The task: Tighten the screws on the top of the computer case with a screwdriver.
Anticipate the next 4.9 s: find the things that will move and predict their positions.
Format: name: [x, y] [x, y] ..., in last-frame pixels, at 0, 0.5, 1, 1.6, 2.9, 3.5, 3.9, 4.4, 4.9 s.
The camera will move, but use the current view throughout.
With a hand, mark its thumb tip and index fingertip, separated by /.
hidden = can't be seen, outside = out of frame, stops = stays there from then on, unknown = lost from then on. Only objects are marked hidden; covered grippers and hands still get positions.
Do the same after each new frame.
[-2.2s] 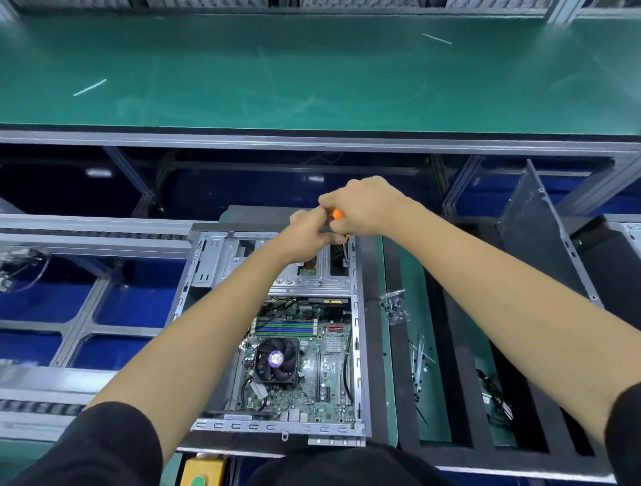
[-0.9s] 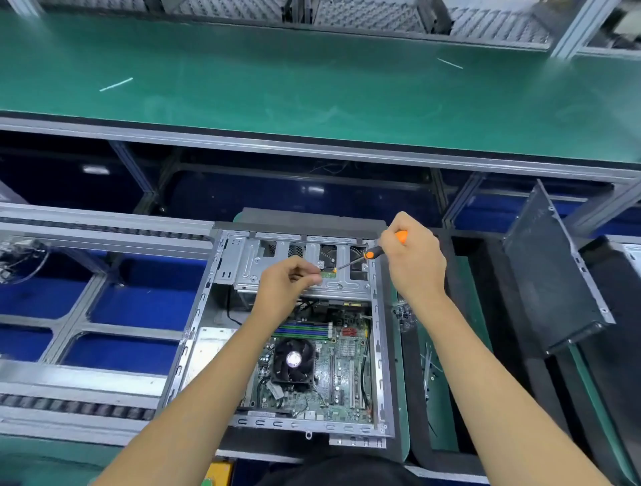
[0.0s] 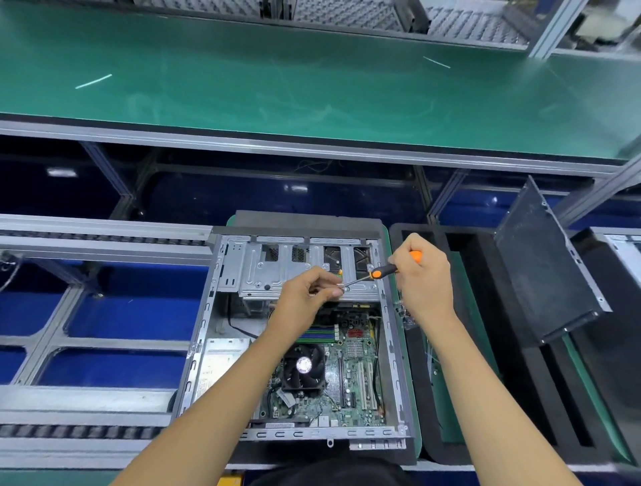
orange and black screwdriver: [382, 272] [388, 267] [394, 257] [383, 256] [374, 244] [375, 240] [380, 254] [392, 259] [394, 259]
left hand: [340, 290]/[340, 284] [365, 290]/[362, 276] [383, 289]/[383, 272] [378, 288]/[376, 277] [372, 284]/[366, 280] [370, 286]/[365, 281] [375, 285]/[370, 281] [371, 285]/[372, 273] [372, 285]/[374, 273]
right hand: [399, 255]/[399, 268] [401, 249]/[405, 256] [395, 239]/[400, 244] [380, 236]/[387, 238] [371, 227]/[381, 237] [372, 232]/[380, 241] [378, 233]/[385, 242] [393, 235]/[402, 245] [396, 235]/[403, 245]

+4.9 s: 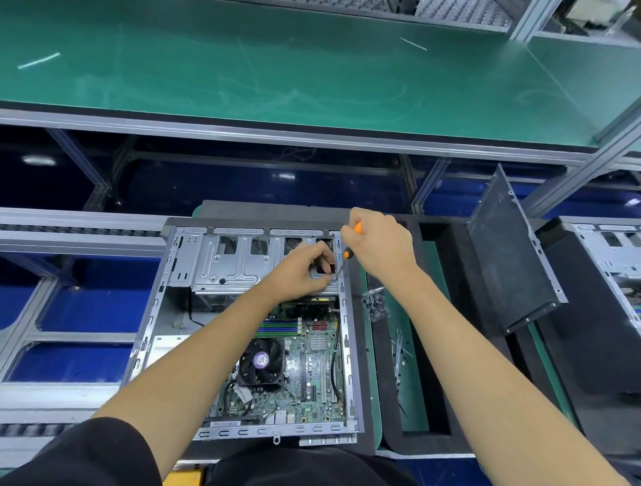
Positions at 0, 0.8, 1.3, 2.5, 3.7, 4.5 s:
orange and black screwdriver: [349, 252] [351, 250] [352, 243] [345, 252] [337, 250] [334, 250]
right hand: [351, 227]/[358, 237] [355, 223]/[361, 235] [362, 218]/[368, 230] [348, 229]/[355, 238] [336, 228]/[341, 233] [335, 237]/[337, 236]

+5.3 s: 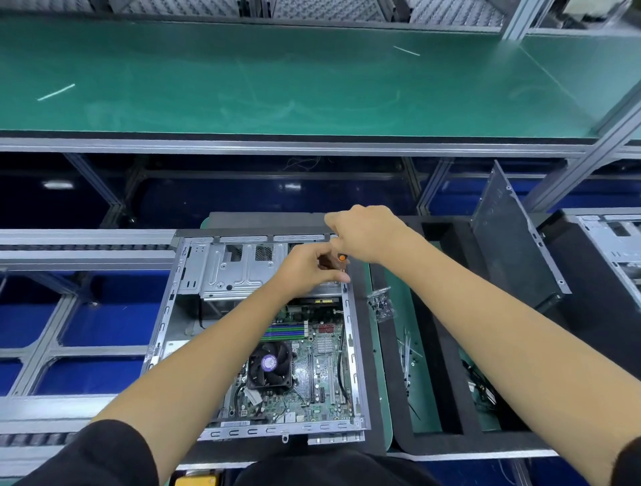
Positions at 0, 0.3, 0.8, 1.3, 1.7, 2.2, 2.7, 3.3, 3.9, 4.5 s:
orange and black screwdriver: [342, 258] [339, 249] [338, 244] [340, 239] [342, 240] [339, 241] [337, 242] [341, 238] [335, 239] [328, 241]
left hand: [348, 278]/[346, 266] [341, 275]/[335, 274] [352, 269]/[339, 261] [359, 268]/[339, 255] [346, 266]/[345, 254] [345, 266]/[340, 256] [343, 269]/[341, 255] [352, 268]/[337, 255] [348, 266]/[341, 258] [337, 264]/[335, 266]
right hand: [335, 235]/[345, 233] [346, 241]/[332, 238] [340, 242]/[337, 234] [342, 238]/[350, 240] [342, 239]/[341, 235] [339, 240]/[333, 234] [339, 238]/[331, 235] [336, 239]/[350, 236] [339, 238]/[333, 240] [327, 247]/[326, 235]

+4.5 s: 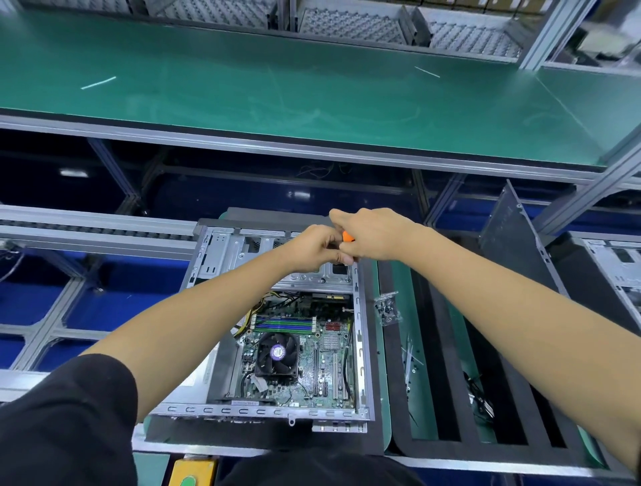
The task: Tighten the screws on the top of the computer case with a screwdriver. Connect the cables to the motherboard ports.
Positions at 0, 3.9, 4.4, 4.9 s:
orange and black screwdriver: [347, 238] hidden hidden [367, 360]
left hand: [352, 261]/[350, 262] [265, 300]/[258, 300] [271, 313]/[251, 302] [388, 292]/[379, 286]

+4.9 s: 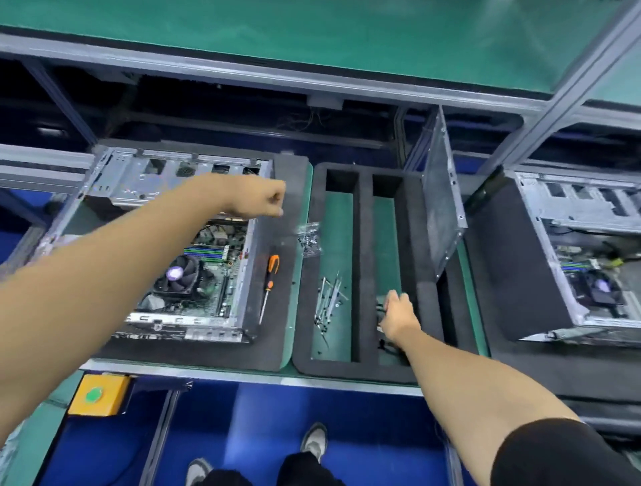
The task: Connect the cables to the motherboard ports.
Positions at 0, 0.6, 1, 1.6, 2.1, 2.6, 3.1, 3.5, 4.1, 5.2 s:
black cable with connectors and white label: [386, 326] [388, 307] [387, 234] [227, 185] [134, 156] [87, 167] [70, 171] [129, 214] [165, 242] [186, 270]
left hand: [279, 212]/[271, 207] [355, 281]/[353, 277] [378, 252]/[364, 224] [226, 222]/[223, 206] [106, 170]/[116, 185] [61, 149]/[80, 151] [89, 158]/[108, 161] [138, 190]/[146, 205] [187, 208]/[191, 197] [205, 237]/[211, 234]
right hand: [393, 320]/[389, 307] [395, 307]/[387, 307] [393, 211]/[395, 216] [254, 147]/[235, 140] [224, 161]/[214, 158] [212, 207]/[220, 203] [141, 182]/[141, 178] [161, 174]/[153, 175] [195, 202]/[185, 206] [221, 240]/[216, 240]

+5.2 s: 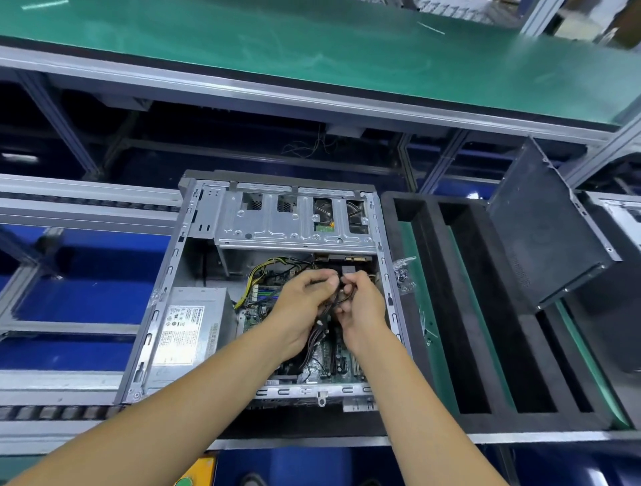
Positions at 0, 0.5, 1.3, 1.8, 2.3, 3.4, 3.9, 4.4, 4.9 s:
black cable with connectors and white label: [322, 321] [352, 286] [351, 284] [351, 281] [352, 280] [353, 282] [353, 278] [354, 281] [358, 274]
left hand: [335, 280]/[337, 276] [345, 271]/[331, 273] [344, 266]/[326, 274] [342, 265]/[323, 271] [344, 261]/[324, 268] [352, 270]/[357, 275] [353, 268]/[357, 272] [356, 268]/[353, 272] [356, 269]/[364, 285]
right hand: [344, 282]/[346, 283] [358, 268]/[356, 281] [355, 269]/[356, 281] [354, 267]/[354, 276] [354, 265]/[355, 279] [356, 266]/[346, 270] [360, 265]/[345, 268] [357, 269]/[344, 271] [358, 266]/[346, 276]

